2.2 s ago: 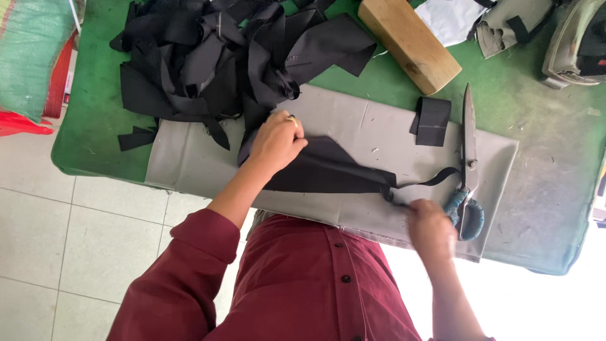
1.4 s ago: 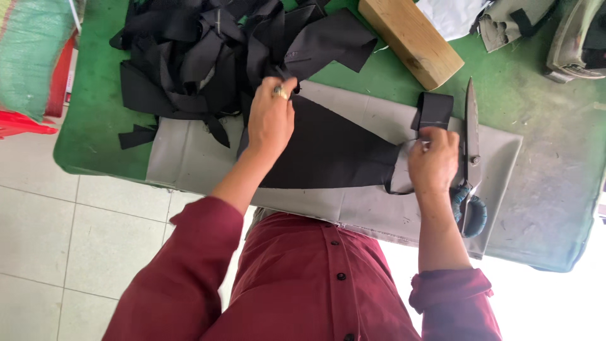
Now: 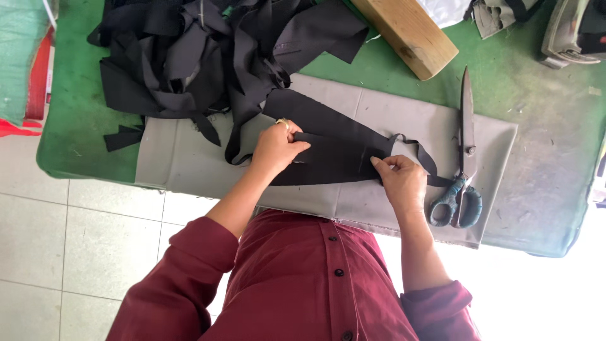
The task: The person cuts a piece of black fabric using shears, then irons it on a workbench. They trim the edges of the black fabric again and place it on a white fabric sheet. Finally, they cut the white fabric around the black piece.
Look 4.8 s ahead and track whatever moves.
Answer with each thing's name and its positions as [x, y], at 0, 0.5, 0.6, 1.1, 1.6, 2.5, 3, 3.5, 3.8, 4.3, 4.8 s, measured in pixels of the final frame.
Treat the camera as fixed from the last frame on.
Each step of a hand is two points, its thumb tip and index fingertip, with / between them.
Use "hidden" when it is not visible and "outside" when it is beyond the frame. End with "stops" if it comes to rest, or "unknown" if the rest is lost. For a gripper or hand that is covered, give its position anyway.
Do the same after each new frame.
large shears with blue handles: [468, 157] [468, 157] [468, 157] [468, 157] [468, 157] [460, 157] [482, 206] [439, 192] [439, 190] [401, 183] [368, 178]
tapered black fabric remnant: [322, 123] [322, 123] [322, 123] [322, 123] [322, 123] [322, 123] [297, 139] [296, 142] [297, 143] [290, 142] [289, 139]
left hand: [304, 144]/[301, 137] [310, 138]/[304, 138] [310, 141]/[303, 142] [307, 141]/[301, 143] [305, 140]/[298, 142] [300, 183]/[299, 181] [389, 192]/[372, 182] [381, 185]/[377, 186] [382, 186]/[380, 188] [380, 187]/[379, 188] [380, 191]/[377, 192]
right hand: [375, 162]/[383, 166] [384, 158]/[390, 163] [384, 159]/[390, 164] [383, 163]/[389, 167] [382, 161]/[391, 166] [445, 217]/[477, 186] [521, 245]/[514, 252] [484, 218]/[465, 202] [482, 217]/[484, 215] [444, 205]/[430, 200] [409, 201]/[408, 193]

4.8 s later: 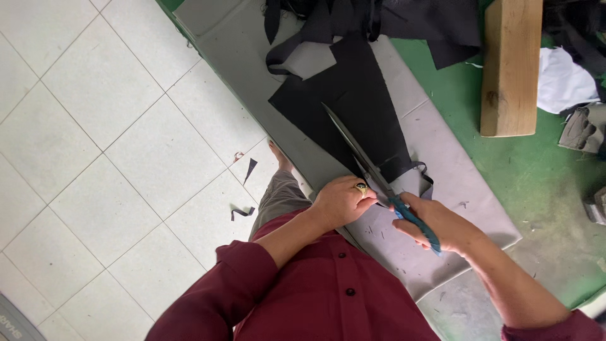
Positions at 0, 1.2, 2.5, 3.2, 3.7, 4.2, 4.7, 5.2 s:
large shears with blue handles: [377, 176] [449, 225] [407, 161] [280, 192] [284, 140] [307, 190] [459, 235] [469, 215]
tapered black fabric remnant: [336, 95] [349, 89] [350, 78] [363, 87] [357, 81] [342, 75] outside hidden
pile of black fabric scraps: [369, 17] [369, 17] [369, 17] [369, 17] [369, 17] [369, 17] [369, 17] outside
left hand: [374, 201]/[370, 200] [389, 176]/[360, 124] [385, 172]/[367, 125] [327, 86]/[337, 85] [318, 92]/[336, 77] [308, 65]/[320, 62] outside [348, 37]/outside
right hand: [394, 224]/[397, 218] [467, 272]/[468, 264] [428, 208]/[425, 197] [239, 239]/[256, 229] [242, 164]/[257, 164] [279, 223]/[300, 220] [407, 246]/[436, 261] [399, 176]/[401, 190]

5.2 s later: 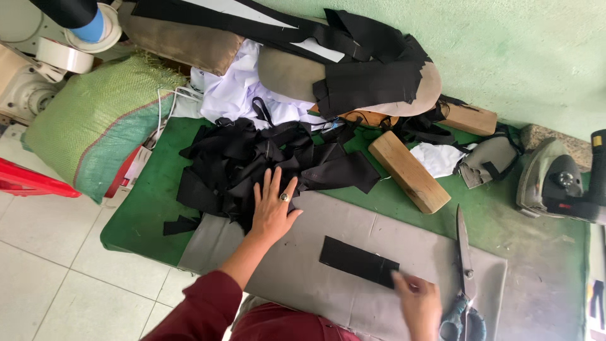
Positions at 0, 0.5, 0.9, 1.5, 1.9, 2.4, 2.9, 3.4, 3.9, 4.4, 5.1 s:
rectangular black fabric strip: [359, 261] [357, 184] [368, 65] [366, 81] stops
pile of black fabric scraps: [260, 166] [263, 180] [268, 194] [306, 196] [295, 193] [326, 212] [336, 224] [341, 215] [350, 218] [334, 218] [314, 169]
left hand: [300, 211]/[295, 178] [273, 219]/[271, 213] [276, 251]/[273, 243] [317, 254]/[331, 240] [241, 189]/[223, 168] [334, 244]/[334, 230] [229, 145]/[222, 138] [304, 171]/[303, 169] [337, 241]/[351, 244] [188, 225]/[171, 213] [281, 154]/[277, 154]
right hand: [395, 275]/[403, 281] [355, 179]/[366, 162] [395, 56]/[403, 56] [353, 256]/[359, 264] [342, 248]/[354, 234] [387, 250]/[382, 220] [354, 251]/[370, 227] [351, 258]/[356, 232] [337, 258]/[380, 228] [340, 212]/[352, 197] [325, 166]/[340, 130]

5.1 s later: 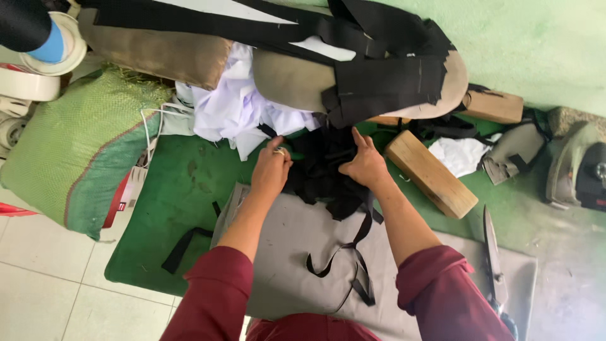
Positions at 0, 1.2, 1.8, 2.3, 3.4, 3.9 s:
pile of black fabric scraps: [324, 169] [311, 252] [375, 287] [400, 281] [538, 35] [465, 105]
left hand: [290, 161]/[285, 161] [278, 220]/[280, 213] [393, 262]/[399, 263] [382, 270]/[373, 246] [377, 232]/[363, 201] [380, 232]/[366, 201]
right hand: [341, 171]/[353, 129] [328, 266]/[328, 219] [385, 296]/[391, 279] [402, 295]/[402, 271] [523, 71]/outside [496, 114]/[496, 120]

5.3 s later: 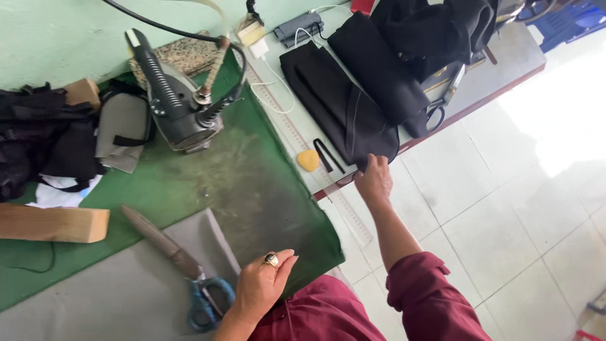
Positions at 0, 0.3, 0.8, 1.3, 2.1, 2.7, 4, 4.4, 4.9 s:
large shears with blue handles: [186, 265] [186, 265] [186, 265] [186, 265] [142, 180] [125, 192] stops
curved black fabric piece with chalk marks: [365, 128] [372, 122] [272, 313] outside outside outside stops
steam iron with hose: [175, 99] [175, 99] [175, 99] [175, 99] [175, 99] [181, 109] outside outside outside
left hand: [292, 260]/[291, 253] [285, 237]/[282, 230] [243, 314]/[207, 259] outside [147, 339]/[142, 339] outside/[102, 339] outside outside outside
right hand: [359, 173]/[369, 158] [393, 149]/[394, 143] [212, 321]/[207, 322] [109, 334]/[108, 312] [146, 191]/[131, 175] [161, 91]/[177, 77] outside/[27, 340] outside outside

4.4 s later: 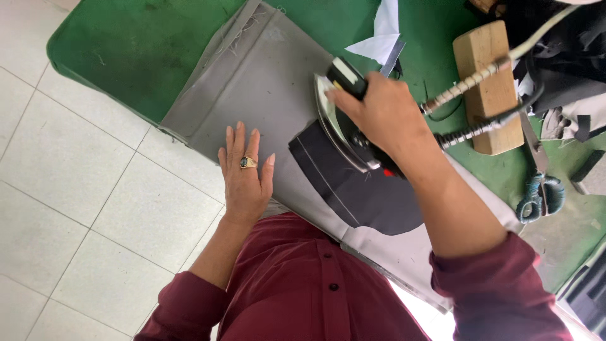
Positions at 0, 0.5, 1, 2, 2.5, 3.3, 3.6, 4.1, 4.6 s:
curved black fabric piece with chalk marks: [350, 185] [350, 185] [350, 185] [350, 185] [350, 185] [362, 167] [362, 176] [389, 189] [343, 125]
steam iron with hose: [355, 125] [337, 163] [380, 205] [373, 146] [460, 235] [351, 210] [437, 227] [494, 282] [498, 287]
left hand: [272, 158]/[256, 131] [246, 163]/[231, 141] [321, 169]/[310, 138] [299, 151]/[288, 136] [313, 145]/[297, 126] [306, 138]/[301, 130] [317, 134]/[304, 133] [339, 152]/[329, 146] [374, 185]/[367, 185]
right hand: [331, 98]/[361, 103] [299, 151]/[335, 147] [363, 205]/[396, 195] [346, 128]/[371, 127] [454, 216]/[473, 233] [320, 220]/[346, 210] [427, 197]/[449, 204] [501, 247]/[503, 280] [509, 252]/[512, 288]

